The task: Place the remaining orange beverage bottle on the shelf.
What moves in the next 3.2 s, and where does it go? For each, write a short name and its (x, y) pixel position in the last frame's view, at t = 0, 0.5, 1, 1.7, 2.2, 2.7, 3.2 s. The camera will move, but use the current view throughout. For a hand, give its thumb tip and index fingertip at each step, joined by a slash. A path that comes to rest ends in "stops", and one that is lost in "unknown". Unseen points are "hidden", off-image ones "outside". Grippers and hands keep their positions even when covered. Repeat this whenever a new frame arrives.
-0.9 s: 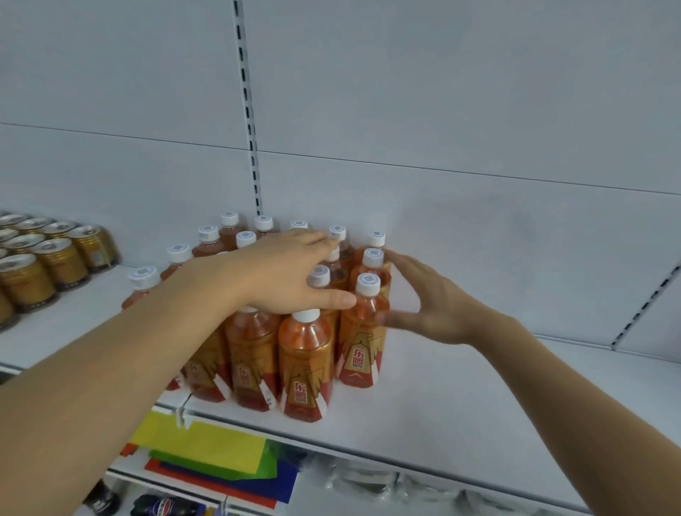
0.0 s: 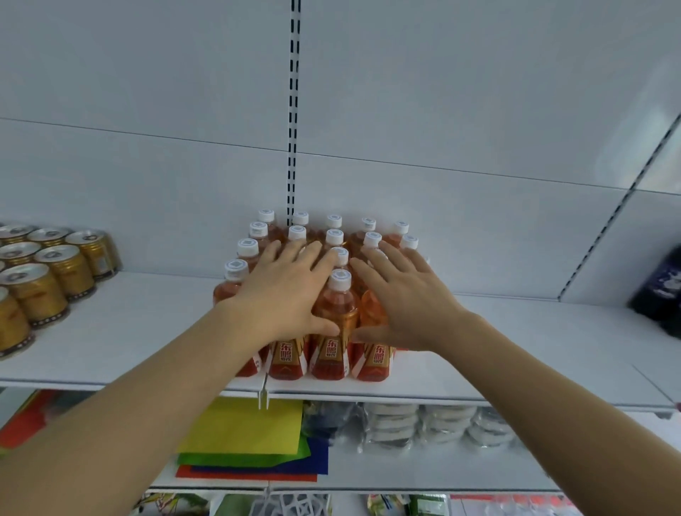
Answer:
left hand: (343, 329)/(335, 246) (297, 327)/(294, 245) (256, 332)/(246, 254) (251, 358)/(246, 284) (229, 267)/(241, 251) (228, 241)/(245, 233) (241, 236)/(271, 236)
right hand: (350, 338)/(356, 258) (321, 335)/(330, 259) (292, 339)/(291, 272) (241, 326)/(251, 258) (226, 322)/(233, 241) (219, 322)/(232, 233) (220, 322)/(229, 227)

